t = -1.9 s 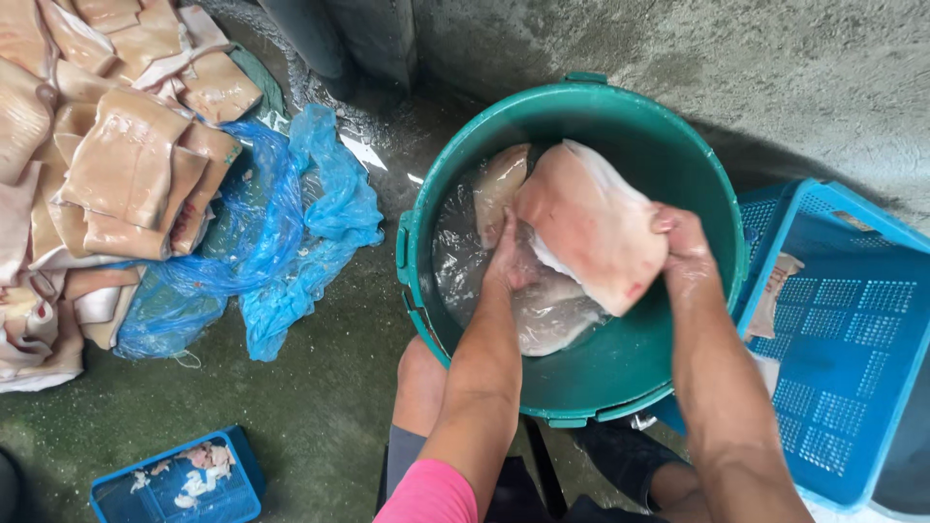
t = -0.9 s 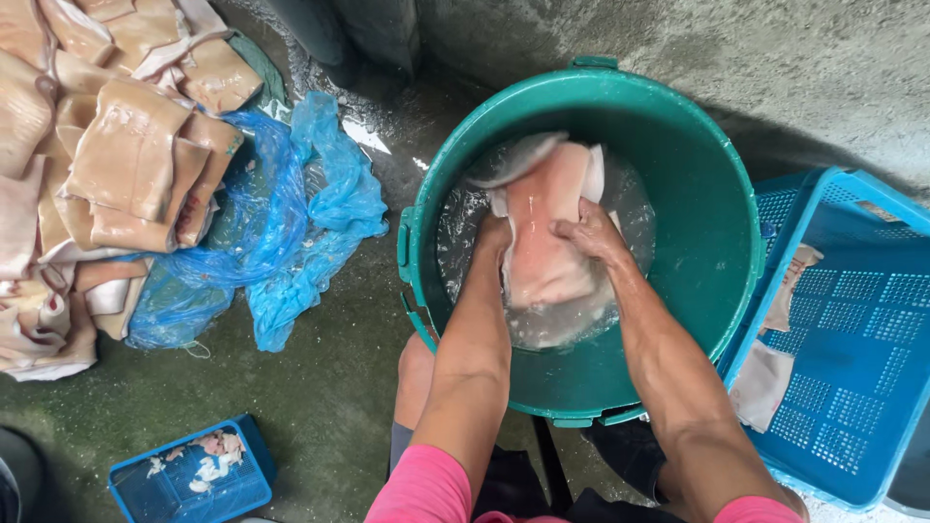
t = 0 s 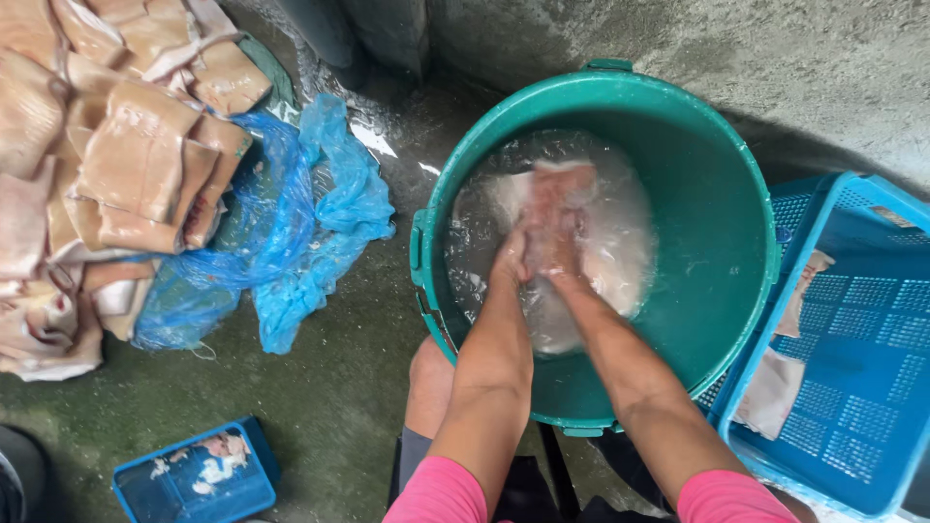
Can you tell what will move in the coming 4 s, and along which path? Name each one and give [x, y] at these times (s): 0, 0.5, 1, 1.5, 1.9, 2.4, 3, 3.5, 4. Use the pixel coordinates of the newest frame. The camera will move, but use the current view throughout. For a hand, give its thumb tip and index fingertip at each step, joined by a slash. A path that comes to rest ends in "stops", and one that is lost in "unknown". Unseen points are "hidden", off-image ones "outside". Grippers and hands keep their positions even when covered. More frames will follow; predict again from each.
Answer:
pork skin slab with red number stamp: [549, 203] [537, 224] [538, 230] [547, 260] [536, 255] [585, 241] [574, 231] [571, 251] [542, 226]
left hand: [531, 207]/[536, 220] [501, 211]/[490, 232] [511, 220]/[508, 234] [515, 207]/[531, 206] [538, 200]/[549, 223] [563, 191]/[551, 196] [524, 195]/[514, 200] [533, 211]/[520, 214] [547, 191]/[542, 181]
right hand: [540, 218]/[550, 193] [570, 222]/[573, 223] [579, 245]/[589, 237] [546, 247]/[545, 230] [539, 289]/[543, 260] [608, 253]/[616, 256] [628, 206]/[640, 184] [612, 241]/[625, 220] [528, 224]/[526, 202]

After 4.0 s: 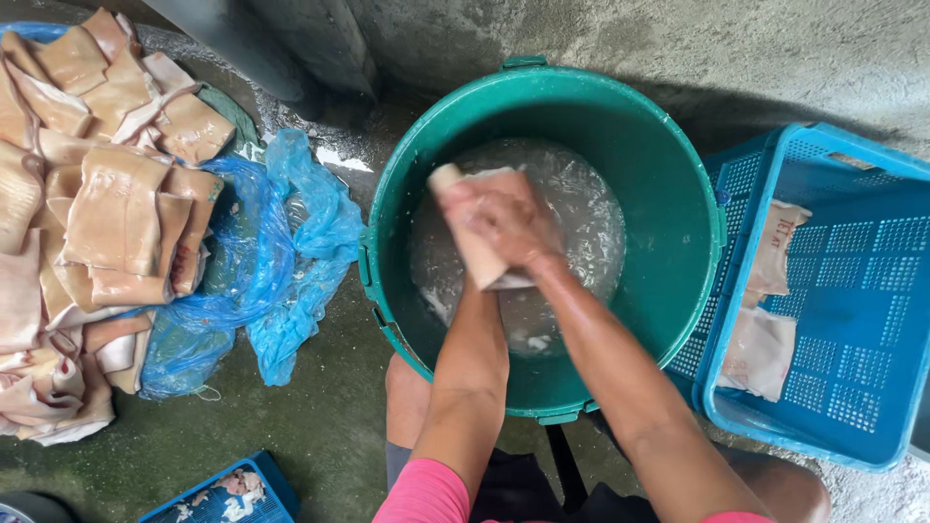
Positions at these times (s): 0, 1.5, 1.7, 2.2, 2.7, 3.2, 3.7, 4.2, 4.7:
pork skin slab with red number stamp: [491, 222] [580, 164] [566, 193] [609, 199] [904, 291] [722, 340] [688, 324] [718, 331] [746, 343]
left hand: [490, 188]/[486, 179] [492, 168]/[498, 155] [512, 176]/[496, 157] [568, 174]/[550, 149] [858, 242]/[845, 199] [705, 306]/[695, 269] [685, 320]/[682, 265] [745, 322]/[757, 271] [732, 229]/[756, 178]
right hand: [474, 223]/[470, 203] [650, 188]/[676, 165] [641, 202]/[667, 192] [684, 221]/[708, 208] outside [777, 373]/[788, 367] [744, 342]/[750, 334] [763, 321]/[799, 305] [763, 233]/[800, 209]

